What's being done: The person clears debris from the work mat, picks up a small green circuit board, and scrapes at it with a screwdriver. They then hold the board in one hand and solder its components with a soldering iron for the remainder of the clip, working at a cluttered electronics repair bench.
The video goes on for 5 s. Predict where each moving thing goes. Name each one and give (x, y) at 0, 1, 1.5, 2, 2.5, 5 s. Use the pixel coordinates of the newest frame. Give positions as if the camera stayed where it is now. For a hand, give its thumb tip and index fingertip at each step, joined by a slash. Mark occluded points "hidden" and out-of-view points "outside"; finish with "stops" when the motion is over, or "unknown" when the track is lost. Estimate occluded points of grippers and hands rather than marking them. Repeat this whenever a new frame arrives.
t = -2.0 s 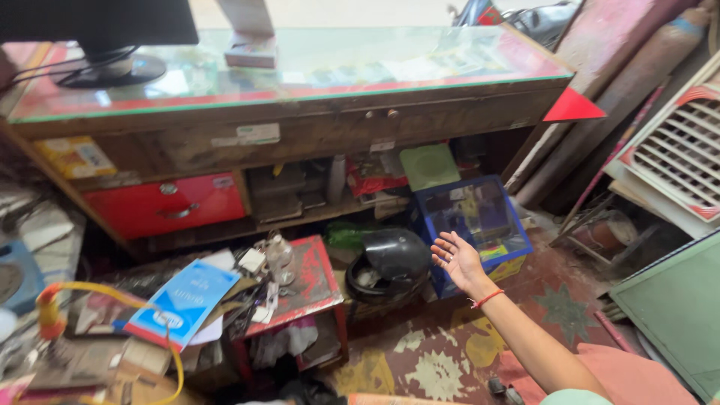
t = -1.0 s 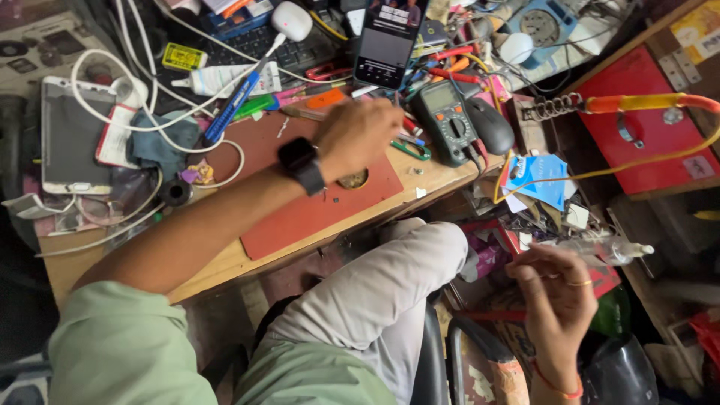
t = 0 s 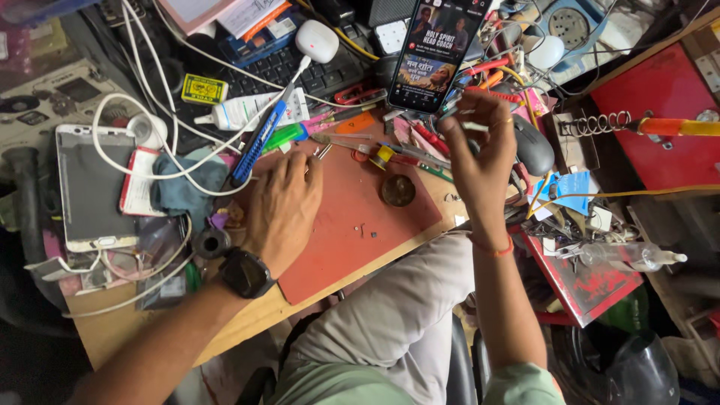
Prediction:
left hand: (300, 192)/(308, 158) (285, 218)/(301, 186) (287, 218)/(301, 189) (292, 213)/(306, 184) outside outside
right hand: (444, 125)/(463, 105) (424, 70)/(462, 20) (427, 58)/(465, 14) (440, 40)/(464, 4) (489, 88)/(506, 66) (453, 48)/(494, 14)

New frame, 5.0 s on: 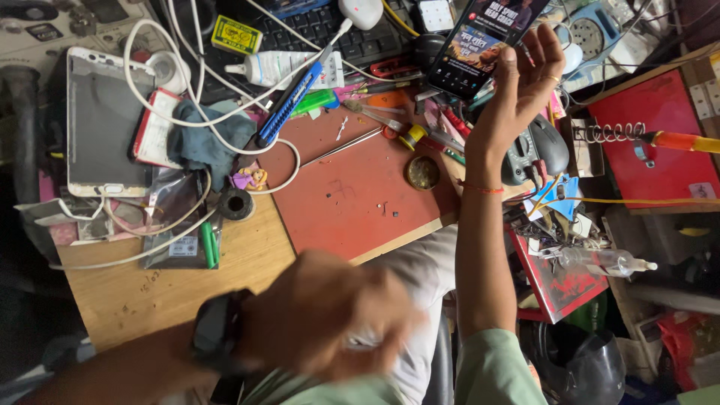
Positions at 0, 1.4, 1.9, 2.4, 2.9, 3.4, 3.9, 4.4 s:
metal tweezers: (341, 147) (341, 147) (341, 147) (341, 147) (333, 164) (462, 134) (507, 151) (461, 150)
left hand: outside (382, 271)/(386, 263) (381, 271)/(387, 263) (380, 256)/(380, 249) (316, 156)/(308, 147) (370, 125)/(375, 113) (395, 112)/(396, 102) (388, 124)/(389, 119)
right hand: (513, 33)/(557, 4) (438, 29)/outside (439, 21)/outside (440, 38)/(559, 12) (366, 166)/(354, 146) (473, 145)/(475, 135) (507, 157)/(507, 160) (477, 156)/(479, 149)

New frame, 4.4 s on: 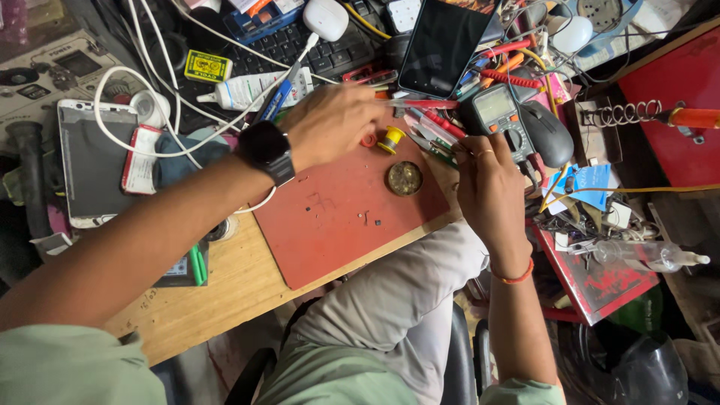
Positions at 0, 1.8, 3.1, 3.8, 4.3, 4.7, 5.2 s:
metal tweezers: (446, 146) (425, 134) (432, 137) stops
small red-orange ring: (368, 139) hidden (360, 38) stops
left hand: (368, 127)/(369, 122) (369, 32)/(363, 30) (274, 185)/(279, 173) (251, 170)/(245, 166) (265, 179)/(256, 176) (269, 181)/(258, 181) (270, 187)/(259, 180)
right hand: (461, 152)/(462, 144) (438, 150)/(447, 142) (336, 147)/(317, 125) (332, 159)/(304, 140) (298, 124)/(297, 121) (284, 119)/(285, 117) (305, 178)/(318, 172)

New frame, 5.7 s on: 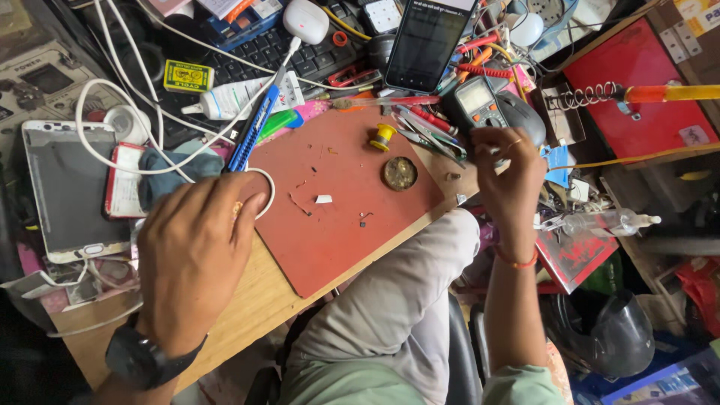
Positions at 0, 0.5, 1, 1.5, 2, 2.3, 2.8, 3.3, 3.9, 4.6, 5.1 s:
clear-handled toothbrush: (377, 101) (377, 101) (393, 109) (505, 186) (478, 202) (457, 203) (447, 177) (423, 183) (407, 145) (350, 170) (333, 180)
small yellow wire spool: (382, 137) (382, 137) (382, 137) (382, 137) (367, 132) (366, 131) (367, 107) (301, 220) (283, 288) (290, 290) (291, 286)
round metal flux tin: (398, 173) (398, 173) (398, 173) hidden hidden hidden hidden (280, 250) (277, 309) (283, 310) hidden
left hand: (257, 200)/(245, 187) (263, 205)/(253, 192) (300, 214)/(300, 193) (393, 182)/(413, 165) (365, 121)/(370, 110) (377, 111)/(370, 103) (374, 114)/(373, 90) (287, 205)/(306, 210) (304, 276)/(299, 267) (310, 277)/(304, 268) (308, 268)/(301, 257)
right hand: (480, 144)/(474, 132) (401, 114)/(407, 113) (421, 117)/(425, 112) (519, 203)/(512, 197) (497, 222)/(489, 214) (470, 218)/(466, 205) (459, 198)/(456, 184) (440, 210)/(431, 195) (420, 183)/(413, 162) (395, 183)/(378, 166) (372, 175)/(360, 161)

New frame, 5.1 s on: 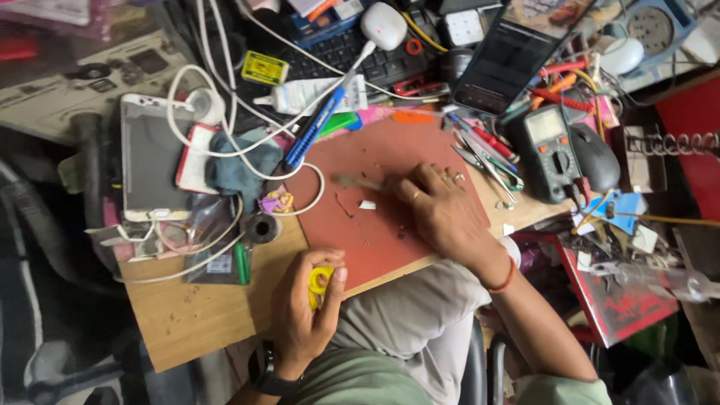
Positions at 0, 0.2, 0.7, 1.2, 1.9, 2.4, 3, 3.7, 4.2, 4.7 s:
clear-handled toothbrush: (379, 187) (377, 154) (366, 153) (354, 185) (411, 172) (373, 151) (402, 193) (403, 207) (415, 170) (397, 236)
small yellow wire spool: (321, 282) (314, 267) (307, 250) (301, 227) (306, 253) (293, 271) stops
small white scrap with debris bits: (368, 205) (368, 205) (368, 205) (368, 205) (368, 205) (366, 214) (367, 216) (367, 242) stops
left hand: (339, 269)/(334, 255) (333, 252)/(327, 235) (325, 241)/(317, 220) (317, 223)/(304, 209) (318, 246)/(311, 228) (308, 260)/(300, 239) (307, 256)/(301, 239) stops
right hand: (418, 189)/(409, 173) (409, 176)/(400, 161) (390, 170)/(383, 155) (385, 188)/(378, 176) (439, 188)/(425, 177) (411, 173)/(391, 158) (431, 207)/(414, 196) (438, 230)/(419, 209) (441, 198)/(428, 187) (449, 246)/(419, 224)

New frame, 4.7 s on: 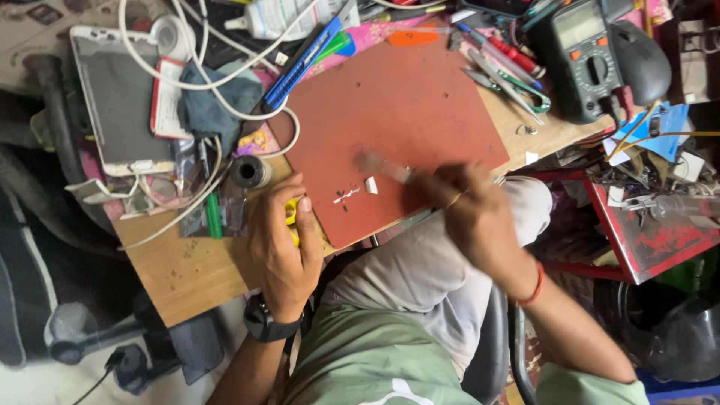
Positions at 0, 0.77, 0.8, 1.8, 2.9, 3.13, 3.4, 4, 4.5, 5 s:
clear-handled toothbrush: (405, 175) (505, 191) (518, 186) (473, 171) (392, 148) (379, 190) (411, 132) (362, 192) (389, 227) (440, 198)
small yellow wire spool: (291, 215) (287, 220) (287, 219) (296, 220) (286, 218) (285, 216) (284, 214) (283, 212) (275, 218) (284, 221)
small white scrap with debris bits: (371, 185) (370, 201) (370, 201) (366, 202) (353, 220) (355, 220) (355, 220) (355, 221) (356, 241) hidden
right hand: (464, 182)/(429, 159) (507, 227)/(503, 209) (516, 228)/(512, 210) (485, 214)/(477, 191) (437, 169)/(402, 146) (432, 198)/(397, 180) (444, 163)/(423, 140) (413, 210)/(380, 191) (441, 237)/(403, 221) (464, 238)/(454, 228)

